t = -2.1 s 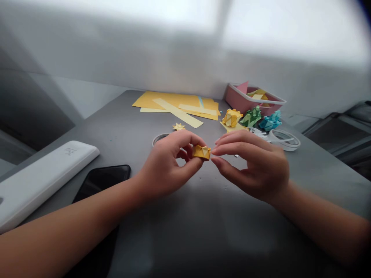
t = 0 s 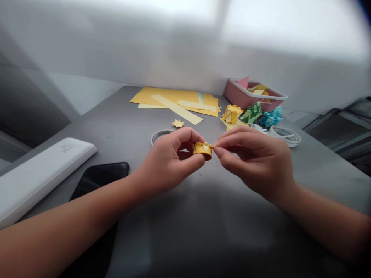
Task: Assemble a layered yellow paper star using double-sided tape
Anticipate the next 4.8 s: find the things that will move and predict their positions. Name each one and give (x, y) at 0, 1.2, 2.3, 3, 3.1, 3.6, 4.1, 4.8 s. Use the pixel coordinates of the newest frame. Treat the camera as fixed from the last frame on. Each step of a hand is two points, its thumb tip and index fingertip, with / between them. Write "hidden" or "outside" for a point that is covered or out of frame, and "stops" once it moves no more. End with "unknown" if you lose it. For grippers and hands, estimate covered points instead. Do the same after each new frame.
layered yellow paper star: (203, 151) (202, 148) (211, 160) (211, 165) (211, 164) (214, 153) (222, 149) (210, 152)
left hand: (208, 156)/(206, 152) (208, 156)/(207, 148) (210, 166)/(214, 162) (209, 169)/(211, 168) (209, 169)/(211, 167) (218, 170)/(210, 151) (212, 160)/(222, 145) (204, 149)/(212, 149)
right hand: (218, 151)/(217, 157) (210, 163)/(220, 144) (222, 176)/(223, 148) (219, 165)/(220, 166) (217, 163)/(219, 164) (217, 169)/(218, 150) (219, 166)/(228, 152) (202, 164)/(215, 156)

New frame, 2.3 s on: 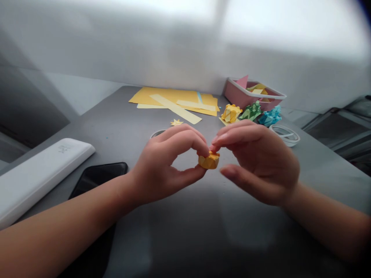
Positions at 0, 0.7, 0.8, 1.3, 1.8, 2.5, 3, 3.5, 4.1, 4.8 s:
layered yellow paper star: (209, 160) (209, 164) (209, 164) (212, 153) (220, 148) (209, 152) (200, 146) (207, 147) (211, 144) (244, 96)
left hand: (208, 166)/(212, 162) (207, 169)/(209, 168) (207, 169)/(209, 166) (216, 170)/(208, 151) (210, 160)/(220, 145) (202, 149)/(210, 149) (204, 146)/(201, 141) (206, 152)/(203, 145) (209, 151)/(208, 139) (184, 105)/(201, 136)
right hand: (220, 175)/(220, 148) (217, 165)/(218, 166) (215, 163)/(217, 164) (215, 168)/(216, 150) (217, 166)/(226, 152) (200, 164)/(213, 155) (202, 164)/(214, 143) (208, 158)/(208, 150) (211, 158)/(219, 139) (242, 97)/(248, 89)

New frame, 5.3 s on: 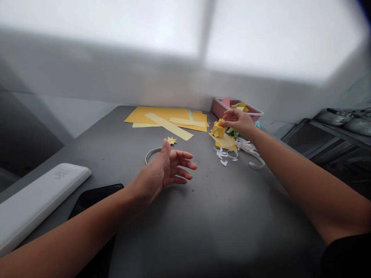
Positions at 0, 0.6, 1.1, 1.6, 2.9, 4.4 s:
layered yellow paper star: (222, 122) (232, 112) (226, 120) (209, 129) (198, 180) (196, 170)
left hand: (171, 133)/(193, 160) (170, 133)/(194, 161) (164, 132)/(187, 157) (188, 148)/(184, 151) (199, 178)/(200, 161) (197, 175)/(194, 165)
right hand: (221, 124)/(224, 116) (232, 108)/(233, 108) (223, 118)/(227, 117) (206, 135)/(207, 118) (208, 191)/(199, 155) (200, 172)/(197, 172)

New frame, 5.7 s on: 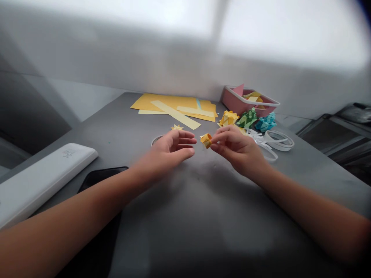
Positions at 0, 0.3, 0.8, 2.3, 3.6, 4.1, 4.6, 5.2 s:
layered yellow paper star: (206, 140) (203, 152) (209, 157) (201, 167) (208, 158) (206, 151) (205, 150) (204, 149)
left hand: (197, 152)/(196, 139) (212, 167)/(211, 143) (214, 164)/(216, 146) (203, 172)/(204, 157) (205, 158)/(202, 158) (208, 158)/(207, 156) (205, 156)/(205, 156) (204, 154)/(202, 155)
right hand: (211, 146)/(209, 145) (211, 161)/(211, 157) (220, 164)/(217, 160) (212, 172)/(210, 175) (217, 154)/(216, 161) (214, 156)/(215, 163) (215, 155)/(213, 161) (219, 154)/(217, 162)

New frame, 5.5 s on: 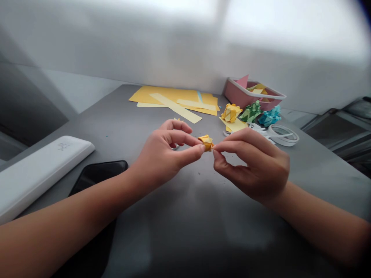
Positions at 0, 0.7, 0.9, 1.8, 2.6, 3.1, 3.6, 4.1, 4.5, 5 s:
layered yellow paper star: (206, 143) (206, 144) (206, 145) (206, 142) (207, 143) (205, 141) (203, 140) (200, 132) (200, 127) (198, 130)
left hand: (206, 147)/(204, 150) (210, 149)/(207, 153) (209, 149)/(205, 153) (209, 147)/(207, 155) (209, 149)/(209, 156) (207, 148)/(207, 156) (207, 144)/(206, 152) (204, 137)/(206, 138) (206, 137)/(209, 133) (201, 133)/(202, 136)
right hand: (218, 149)/(215, 156) (218, 150)/(214, 157) (217, 151)/(214, 158) (216, 149)/(215, 156) (214, 152)/(213, 158) (213, 151)/(211, 155) (212, 151)/(207, 152) (206, 161)/(203, 141) (201, 165)/(200, 136) (209, 158)/(198, 141)

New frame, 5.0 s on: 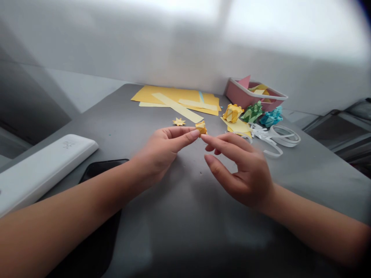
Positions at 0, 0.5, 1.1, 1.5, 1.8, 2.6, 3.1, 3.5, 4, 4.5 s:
layered yellow paper star: (201, 129) (208, 135) (221, 146) (220, 145) (218, 146) (210, 145) (209, 141) (207, 145) (205, 157) (216, 137)
double-sided tape roll: (161, 134) (161, 134) (161, 134) (161, 134) (161, 134) (161, 134) (161, 134) (161, 134) (161, 134) (174, 141)
left hand: (204, 132)/(205, 135) (210, 139)/(209, 143) (216, 142)/(221, 154) (216, 143)/(217, 154) (219, 150)/(216, 152) (206, 150)/(205, 153) (207, 141)/(202, 139) (211, 151)/(205, 151) (207, 155)/(204, 158) (194, 144)/(191, 122)
right hand: (211, 156)/(201, 139) (215, 146)/(215, 141) (235, 142)/(230, 130) (228, 141)/(228, 128) (226, 144)/(227, 129) (210, 159)/(209, 130) (214, 137)/(211, 132) (210, 144)/(207, 134) (209, 154)/(205, 154) (219, 137)/(217, 138)

